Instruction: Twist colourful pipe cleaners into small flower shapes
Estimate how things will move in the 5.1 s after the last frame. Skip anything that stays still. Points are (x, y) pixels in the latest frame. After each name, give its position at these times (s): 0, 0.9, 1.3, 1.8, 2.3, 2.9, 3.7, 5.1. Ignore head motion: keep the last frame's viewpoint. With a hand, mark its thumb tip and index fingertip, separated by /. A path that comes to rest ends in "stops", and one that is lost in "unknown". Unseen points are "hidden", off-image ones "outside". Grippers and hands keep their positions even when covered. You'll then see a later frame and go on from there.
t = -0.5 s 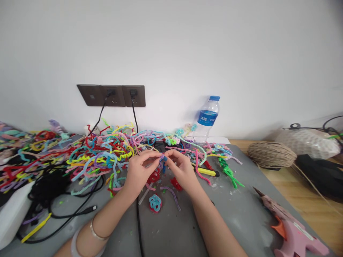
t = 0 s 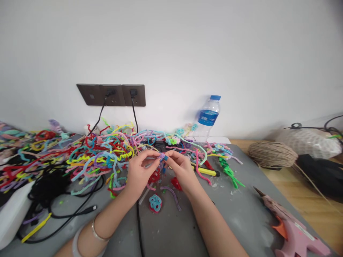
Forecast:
right hand: (163, 156)/(163, 160) (160, 159)/(161, 155) (164, 155)/(167, 157) (169, 152)/(165, 150) (170, 151)/(169, 152) (164, 156)/(166, 157) (165, 155)/(165, 151) (164, 155)/(163, 153)

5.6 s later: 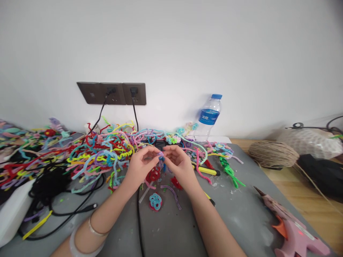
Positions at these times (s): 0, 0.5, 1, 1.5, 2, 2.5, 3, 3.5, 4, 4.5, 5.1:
purple and blue pipe cleaner flower: (162, 157) (163, 158) (163, 158) (162, 157) (163, 159) (163, 156) (163, 156) (162, 161) (163, 163) (161, 167) (161, 168)
left hand: (160, 157)/(161, 155) (161, 159)/(162, 157) (160, 157)/(161, 155) (159, 157)/(160, 151) (160, 160)/(162, 158) (158, 156)/(158, 153) (158, 154)/(158, 153) (160, 157)/(153, 155) (159, 160)/(156, 160) (156, 165)/(160, 167) (157, 165)/(159, 167)
right hand: (162, 157)/(164, 151) (167, 157)/(164, 160) (165, 156)/(165, 159) (166, 155)/(165, 156) (165, 157)/(164, 160) (166, 155)/(167, 157) (166, 155)/(166, 157) (163, 161)/(162, 161) (162, 163)/(168, 162) (161, 170)/(164, 165) (161, 170)/(163, 168)

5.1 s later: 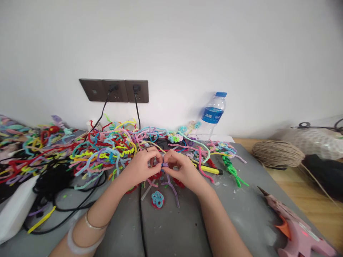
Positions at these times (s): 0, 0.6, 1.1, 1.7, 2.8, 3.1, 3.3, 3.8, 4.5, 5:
purple and blue pipe cleaner flower: (163, 166) (164, 168) (165, 162) (167, 157) (163, 154) (164, 153) (164, 154) (164, 156) stops
left hand: (159, 163)/(162, 165) (161, 166)/(164, 167) (161, 161)/(161, 163) (166, 155)/(165, 158) (165, 152)/(160, 158) (163, 150)/(160, 157) (163, 150)/(160, 150) (164, 152)/(162, 152) (164, 161)/(165, 162) (165, 160)/(166, 165)
right hand: (163, 168)/(166, 166) (164, 172)/(169, 171) (164, 165)/(163, 162) (167, 158)/(170, 156) (164, 157)/(167, 156) (167, 154)/(167, 152) (166, 153)/(167, 153) (168, 154)/(168, 157) (163, 158)/(162, 156) (165, 154)/(166, 156)

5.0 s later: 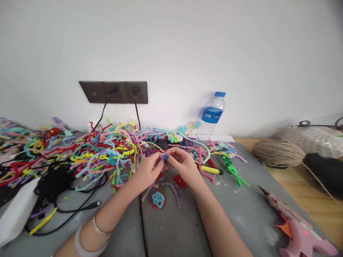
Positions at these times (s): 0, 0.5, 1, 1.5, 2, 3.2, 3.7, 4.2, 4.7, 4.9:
purple and blue pipe cleaner flower: (165, 158) (166, 162) (167, 166) (165, 173) (165, 156) (165, 157) (165, 159) (165, 157) (163, 153) (165, 154)
left hand: (164, 160)/(166, 165) (163, 163)/(162, 172) (164, 166)/(159, 177) (164, 176)/(153, 185) (163, 155)/(164, 157) (163, 156)/(165, 154) (160, 160)/(162, 161) (162, 157)/(160, 158) (160, 152)/(156, 153) (164, 152)/(159, 151)
right hand: (164, 155)/(166, 157) (168, 160)/(167, 160) (167, 164)/(168, 169) (163, 166)/(165, 172) (166, 157)/(166, 157) (166, 154)/(166, 155) (166, 157)/(166, 158) (165, 155)/(167, 156) (167, 151)/(165, 150) (169, 150)/(169, 151)

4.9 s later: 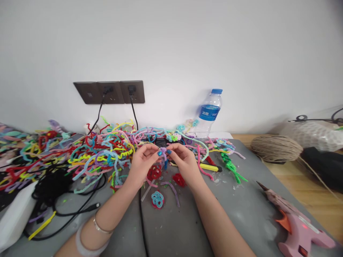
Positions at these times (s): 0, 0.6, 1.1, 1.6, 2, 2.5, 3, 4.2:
left hand: (162, 152)/(157, 151) (162, 152)/(157, 152) (162, 152)/(158, 152) (165, 155)/(161, 156) (163, 154)/(160, 154) (163, 151)/(158, 152) (165, 153)/(161, 155) (162, 158)/(165, 159)
right hand: (167, 150)/(167, 150) (164, 154)/(165, 150) (168, 152)/(166, 152) (165, 155)/(164, 156) (178, 145)/(170, 153) (163, 155)/(164, 156) (162, 157)/(168, 156) (166, 157)/(166, 159)

